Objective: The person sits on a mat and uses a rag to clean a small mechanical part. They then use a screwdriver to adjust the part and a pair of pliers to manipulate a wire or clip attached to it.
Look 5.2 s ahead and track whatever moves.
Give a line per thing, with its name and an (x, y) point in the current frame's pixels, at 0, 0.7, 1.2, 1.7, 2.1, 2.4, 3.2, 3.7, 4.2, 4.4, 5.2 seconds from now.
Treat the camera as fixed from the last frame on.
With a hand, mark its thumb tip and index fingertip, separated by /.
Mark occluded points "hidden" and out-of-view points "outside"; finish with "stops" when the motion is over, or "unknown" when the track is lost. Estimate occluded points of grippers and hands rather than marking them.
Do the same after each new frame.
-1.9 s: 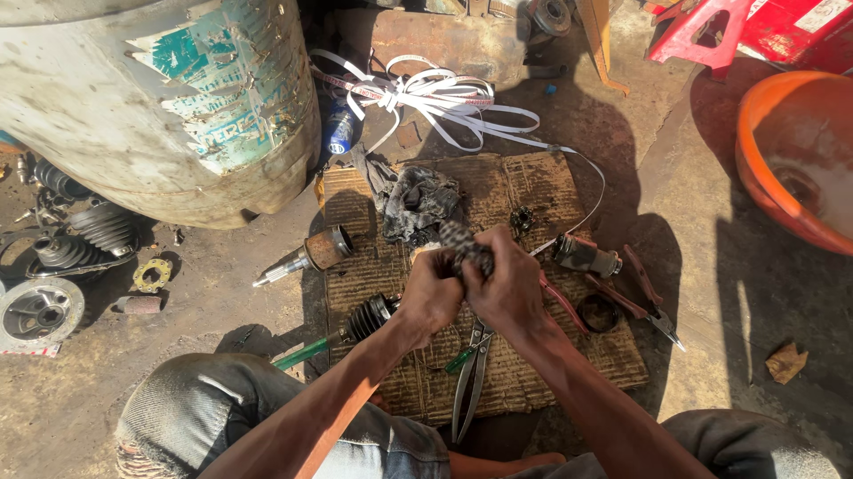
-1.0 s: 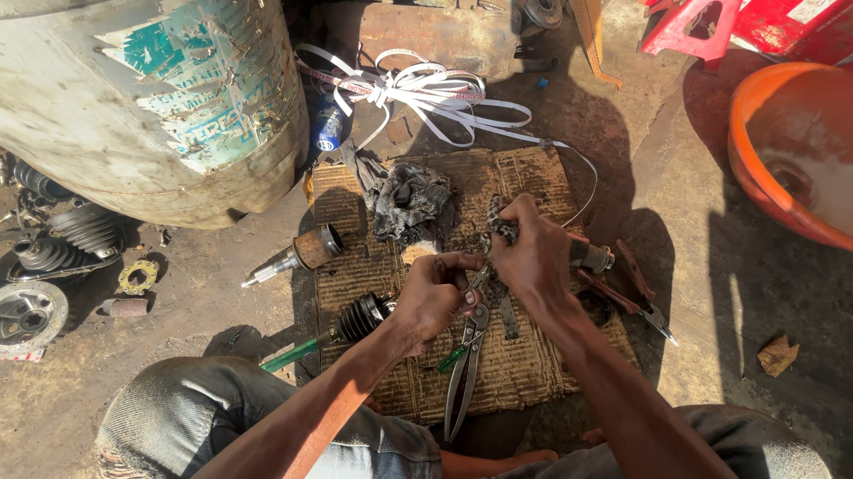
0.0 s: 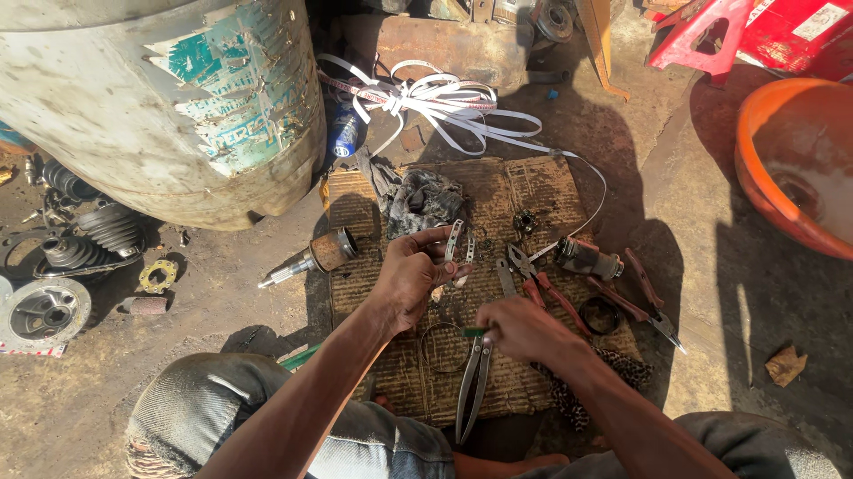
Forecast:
metal band clamp: (458, 245) (467, 262) (466, 261) (468, 264) (468, 260) (467, 259) (462, 252) stops
small green screwdriver: (472, 331) (517, 243) (517, 244) (519, 243) (522, 247) (518, 245) (525, 241) (517, 232) stops
left hand: (446, 272)/(456, 236) (462, 273)/(470, 246) (460, 274)/(466, 245) (461, 276)/(472, 247) (462, 273)/(470, 245) (458, 274)/(469, 244) stops
right hand: (492, 337)/(488, 339) (506, 245)/(499, 244) (507, 249)/(498, 249) (506, 248)/(501, 250) (508, 251)/(504, 254) (505, 249)/(501, 249) (508, 241)/(502, 237) (505, 232)/(502, 222) (500, 238)/(500, 230) stops

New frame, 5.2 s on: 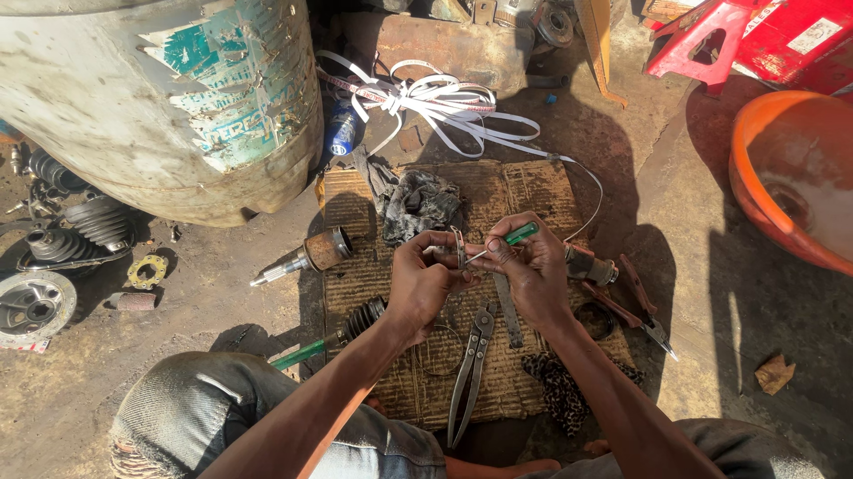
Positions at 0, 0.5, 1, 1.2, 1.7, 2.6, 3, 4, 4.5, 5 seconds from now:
leopard-print rag: (561, 390) (561, 390) (561, 390) (561, 390) (572, 377) (506, 261) (608, 330) (555, 413) stops
metal band clamp: (460, 253) (457, 253) (464, 254) (447, 249) (432, 259) (487, 301) (467, 254) (464, 257) (450, 277) (469, 262)
small green screwdriver: (510, 239) (501, 245) (511, 237) (516, 256) (510, 342) stops
left hand: (453, 276)/(459, 242) (464, 276)/(454, 242) (464, 284)/(464, 249) (452, 253)/(449, 238) (427, 227)/(436, 246) (482, 305)/(500, 299) (420, 220)/(424, 240) (434, 221)/(434, 253) (451, 235)/(443, 241) (454, 219)/(446, 260)
right hand: (494, 242)/(494, 236) (480, 252)/(480, 248) (493, 234)/(492, 231) (497, 264)/(502, 257) (556, 372)/(561, 360) (492, 258)/(500, 244) (577, 322)/(556, 294) (512, 232)/(508, 257) (475, 249)/(485, 273) (516, 230)/(528, 257)

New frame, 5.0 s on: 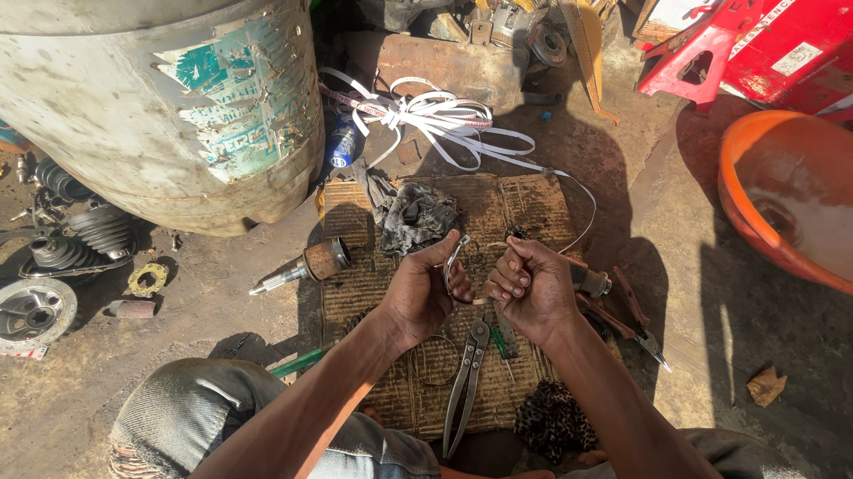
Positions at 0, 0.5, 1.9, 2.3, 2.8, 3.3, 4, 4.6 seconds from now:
leopard-print rag: (553, 419) (553, 419) (569, 370) (548, 346) (523, 318) (543, 311) (581, 396) (529, 378)
metal band clamp: (467, 271) (462, 318) (423, 265) (422, 268) (422, 269) (436, 263) (445, 253) (447, 250)
left hand: (452, 229)/(445, 269) (477, 266)/(472, 292) (427, 236)/(426, 259) (433, 237)/(429, 260) (434, 238)/(433, 258) (438, 245)/(447, 262) (441, 248)/(451, 265) (438, 253)/(456, 256)
right hand: (513, 241)/(524, 267) (480, 277)/(491, 286) (567, 350)/(564, 334) (531, 315)/(538, 293) (530, 330)/(525, 310) (550, 311)/(551, 296) (569, 365)/(564, 348) (546, 332)/(533, 314)

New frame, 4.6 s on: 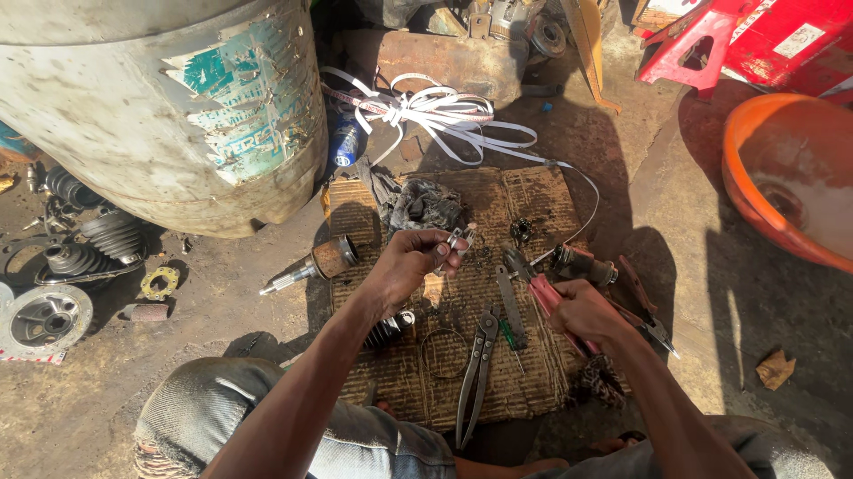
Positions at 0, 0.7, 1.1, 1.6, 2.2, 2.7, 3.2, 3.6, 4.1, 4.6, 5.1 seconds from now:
leopard-print rag: (596, 381) (596, 381) (596, 381) (596, 381) (596, 381) (596, 381) (596, 381) (596, 381) (546, 359) (490, 276) (570, 234)
metal band clamp: (456, 243) (451, 255) (452, 259) (447, 253) (449, 244) (440, 244) (441, 240) (450, 255) (456, 262) (471, 311) (452, 250)
red-handled combination pliers: (544, 291) (498, 285) (508, 282) (500, 280) (475, 288) (483, 288) (528, 270) (561, 307) (569, 333) stops
left hand: (447, 246)/(464, 249) (437, 245)/(450, 259) (445, 247)/(455, 255) (445, 232)/(452, 258) (420, 248)/(433, 257) (428, 244)/(433, 257) (410, 217)/(425, 224) (414, 225)/(425, 232) (425, 228)/(425, 245) (466, 275)/(475, 279) (418, 226)/(427, 220)
right hand: (555, 322)/(542, 305) (530, 337)/(499, 316) (527, 333)/(500, 318) (522, 332)/(496, 320) (513, 353)/(501, 336) (512, 343)/(497, 337) (543, 312)/(522, 296) (583, 330)/(573, 326) (544, 354)/(535, 340) (487, 285)/(477, 262) (574, 210)/(581, 216)

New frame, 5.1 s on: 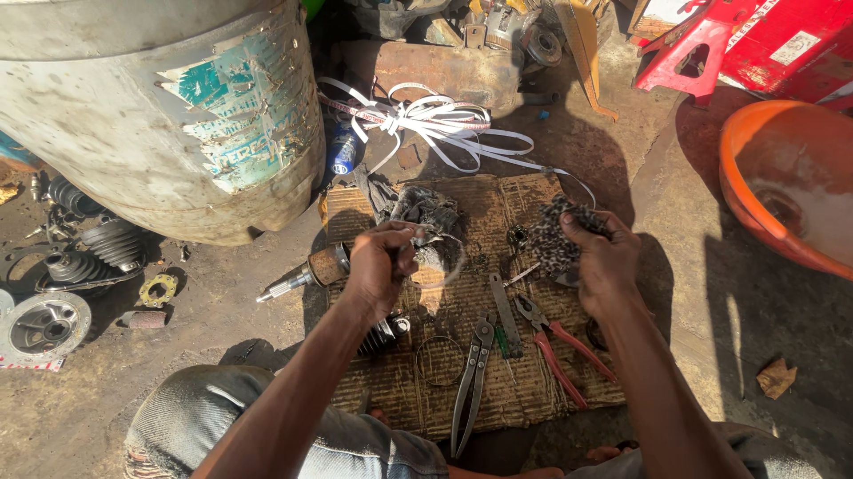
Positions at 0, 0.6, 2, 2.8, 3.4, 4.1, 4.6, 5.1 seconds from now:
leopard-print rag: (560, 241) (586, 301) (513, 268) (488, 244) (526, 261) (451, 257) (404, 250) (413, 239)
metal band clamp: (441, 258) hidden (320, 321) stops
small dark metal joint spider: (516, 237) (516, 237) (516, 237) hidden hidden hidden (519, 233) (497, 242)
left hand: (408, 234)/(417, 228) (363, 276)/(351, 261) (445, 245)/(445, 254) (414, 215)/(418, 227) (458, 272)/(466, 259) (420, 243)/(430, 246) (364, 225)/(391, 225) (382, 228)/(408, 230)
right hand: (563, 217)/(570, 223) (550, 288)/(568, 270) (515, 255)/(523, 267) (528, 239)/(522, 233) (535, 228)/(520, 231) (496, 242)/(489, 224) (518, 245)/(541, 228) (507, 240)/(528, 244)

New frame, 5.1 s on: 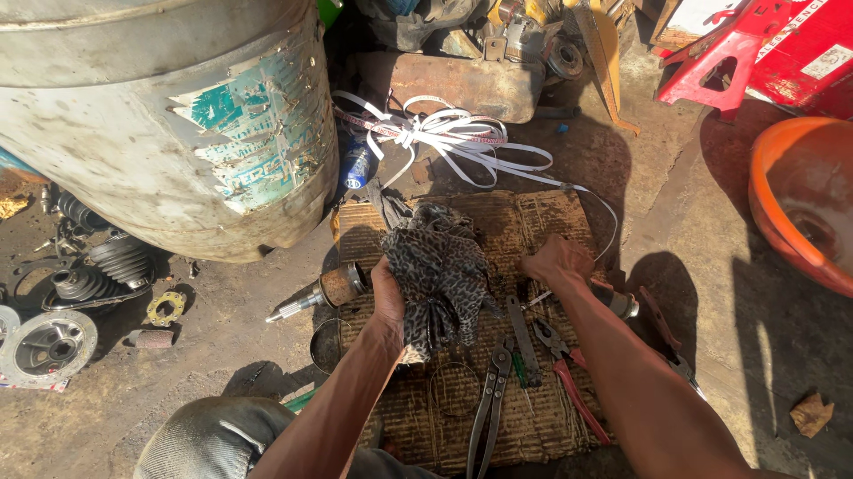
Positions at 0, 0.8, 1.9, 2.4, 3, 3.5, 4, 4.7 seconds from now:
leopard-print rag: (435, 279) (463, 316) (462, 324) (471, 329) (472, 320) (479, 325) (476, 331) (485, 326)
small dark metal joint spider: (516, 267) (480, 284) (475, 294) (476, 312) (473, 308) (491, 310) stops
left hand: (396, 252)/(423, 255) (432, 281)/(437, 277) (445, 289)/(470, 299) (459, 307)/(485, 316) (456, 303)/(476, 309) (470, 313)/(477, 315) (475, 307)/(493, 313) (477, 315)/(484, 303)
right hand: (525, 263)/(547, 268) (515, 344)/(523, 269) (496, 347)/(501, 308) (478, 334)/(484, 311) (509, 325)/(496, 301) (503, 300)/(501, 290) (500, 310)/(491, 298) (494, 310)/(497, 299)

